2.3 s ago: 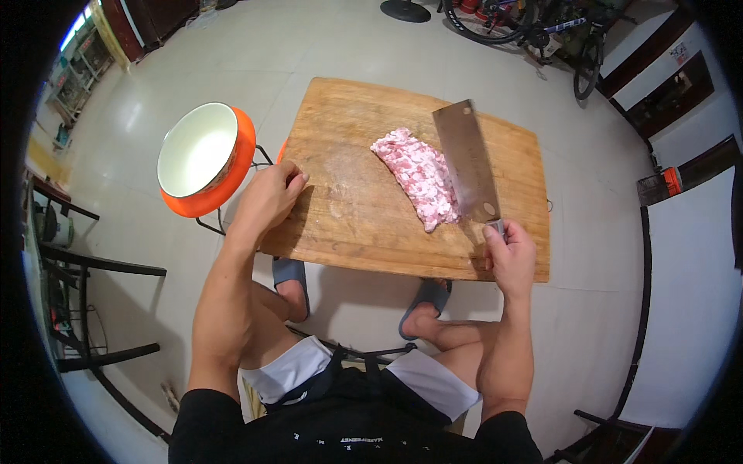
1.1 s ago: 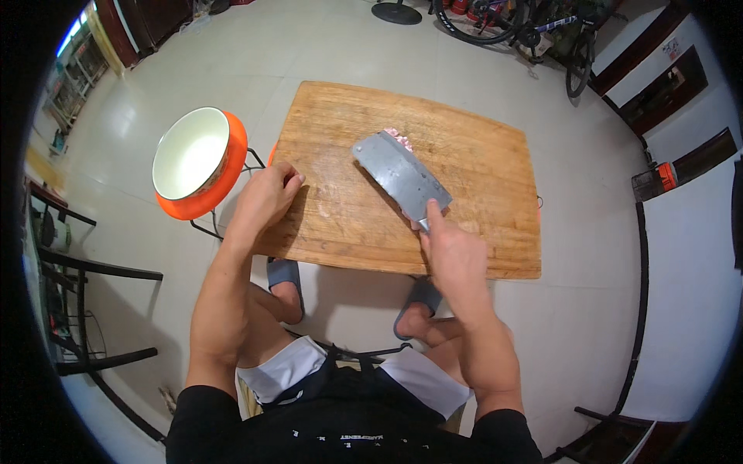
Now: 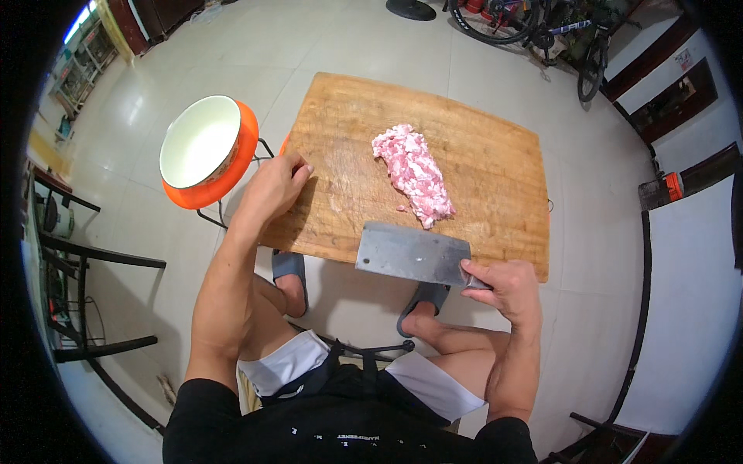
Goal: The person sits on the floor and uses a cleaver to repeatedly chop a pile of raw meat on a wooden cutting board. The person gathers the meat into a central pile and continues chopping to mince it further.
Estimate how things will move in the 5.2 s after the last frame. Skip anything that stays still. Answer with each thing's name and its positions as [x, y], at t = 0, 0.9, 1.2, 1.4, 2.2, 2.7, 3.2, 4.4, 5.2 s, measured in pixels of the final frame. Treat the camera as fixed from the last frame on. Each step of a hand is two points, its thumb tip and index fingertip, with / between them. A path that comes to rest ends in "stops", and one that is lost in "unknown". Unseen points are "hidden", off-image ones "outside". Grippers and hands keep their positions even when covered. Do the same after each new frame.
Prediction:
steel cleaver: [418, 255] [418, 179] [408, 156] [425, 164] [513, 180] [460, 158] [441, 161] [417, 117] [407, 105]
pile of raw minced meat: [413, 174] [409, 154] [426, 145] [423, 161] stops
left hand: [307, 168]/[298, 171] [311, 170]/[302, 175] [309, 172]/[301, 177] [309, 173]/[299, 178] [311, 171]/[303, 176] [329, 170]/[321, 174] [390, 197]/[386, 201] [372, 149]/[367, 156] [360, 145]/[341, 162]
right hand: [466, 296]/[467, 265] [465, 194]/[477, 185] [449, 169]/[463, 187] [464, 180]/[476, 203] [529, 230]/[526, 231] [471, 209]/[455, 224] [442, 205]/[424, 216] [469, 212]/[467, 219] [462, 225]/[462, 229]

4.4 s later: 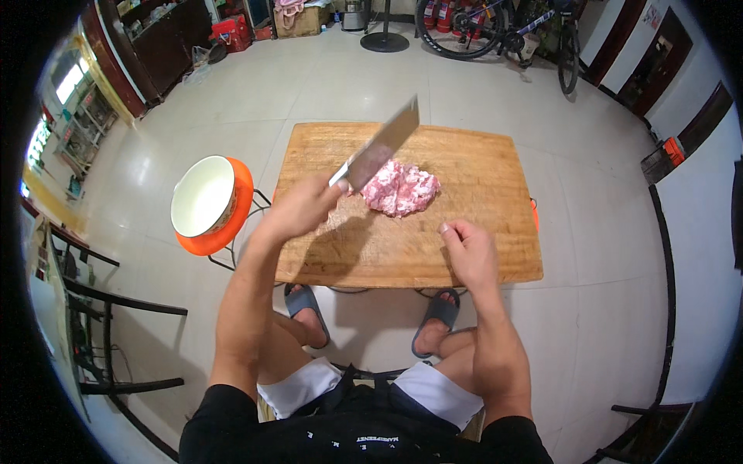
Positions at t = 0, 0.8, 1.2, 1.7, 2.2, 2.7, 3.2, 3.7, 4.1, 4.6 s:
steel cleaver: [381, 148] [367, 140] [365, 144] [377, 151] [377, 155] [385, 173] [376, 171] [378, 165] [383, 172] [379, 162]
left hand: [345, 184]/[344, 190] [332, 182]/[321, 199] [330, 188]/[322, 200] [342, 196]/[331, 212] [347, 198]/[335, 211] [352, 201]/[339, 208] [343, 197]/[334, 202] [344, 194]/[331, 203] [349, 202]/[336, 206] [341, 195]/[330, 197]
right hand: [444, 225]/[446, 232] [441, 238]/[444, 242] [437, 242]/[441, 244] [437, 242]/[441, 244] [434, 243]/[439, 246] [431, 245]/[438, 247] stops

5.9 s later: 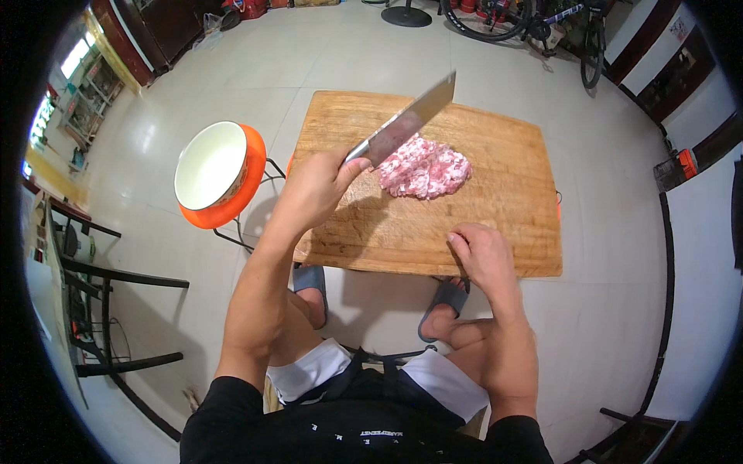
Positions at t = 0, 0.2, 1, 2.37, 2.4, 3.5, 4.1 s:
steel cleaver: [407, 123] [415, 151] [415, 150] [418, 159] [421, 158] stops
left hand: [367, 163]/[350, 168] [374, 179]/[355, 183] [371, 175]/[352, 181] [380, 188]/[361, 189] [381, 188]/[362, 188] [384, 183]/[368, 180] [390, 184]/[373, 183]
right hand: [451, 235]/[460, 239] [451, 235]/[459, 240] [452, 237]/[458, 242] [560, 221]/[556, 249] [560, 222]/[556, 250] [541, 213]/[558, 212] [546, 210]/[553, 215]

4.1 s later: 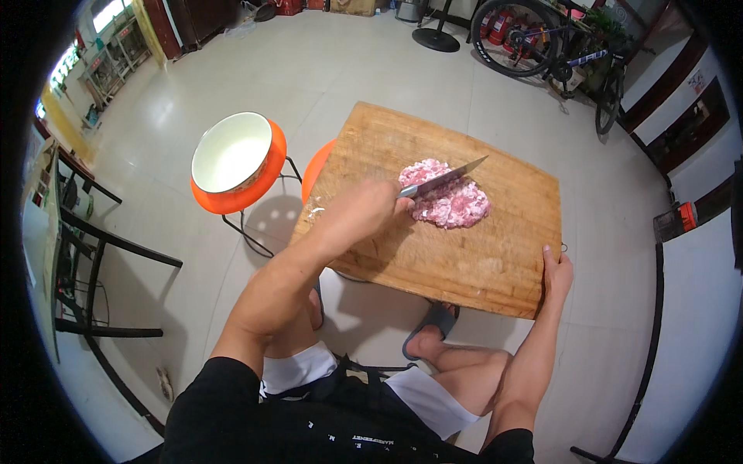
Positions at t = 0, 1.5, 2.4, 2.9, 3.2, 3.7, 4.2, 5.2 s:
steel cleaver: [445, 180] [434, 175] [432, 167] [426, 165] [420, 164] [418, 159] [420, 143] [404, 143]
left hand: [408, 203]/[391, 200] [401, 190]/[383, 190] [393, 188]/[371, 187] [387, 180]/[365, 181] [387, 180]/[365, 180] [381, 176]/[358, 180] [380, 164]/[359, 173] [368, 161]/[345, 168]

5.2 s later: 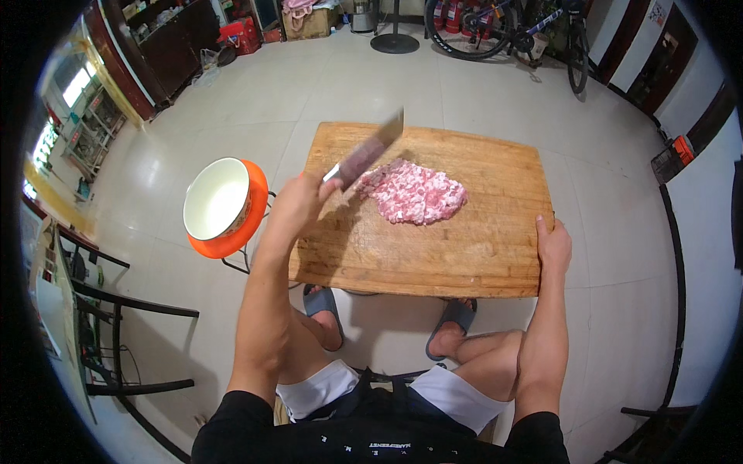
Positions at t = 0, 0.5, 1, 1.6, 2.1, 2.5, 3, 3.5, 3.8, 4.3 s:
steel cleaver: [368, 153] [369, 162] [362, 149] [373, 165] [380, 167] [388, 168] [396, 160] [390, 157] stops
left hand: [337, 179]/[320, 190] [341, 186]/[323, 193] [333, 176]/[317, 188] [340, 183]/[320, 196] [348, 192]/[332, 197] [356, 194]/[337, 198] [359, 189]/[344, 198] [355, 189]/[339, 196] stops

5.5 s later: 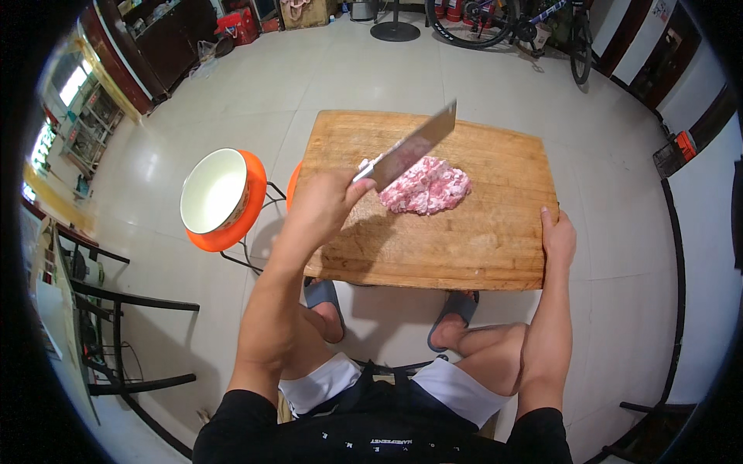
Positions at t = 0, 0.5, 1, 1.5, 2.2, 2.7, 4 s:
steel cleaver: [410, 148] [415, 169] [426, 166] [417, 139] [423, 168] [423, 144] [430, 143]
left hand: [370, 182]/[358, 187] [376, 193]/[361, 192] [386, 193]/[368, 196] [372, 182]/[362, 188] [382, 192]/[367, 193] [381, 184]/[368, 186] [386, 182]/[371, 188]

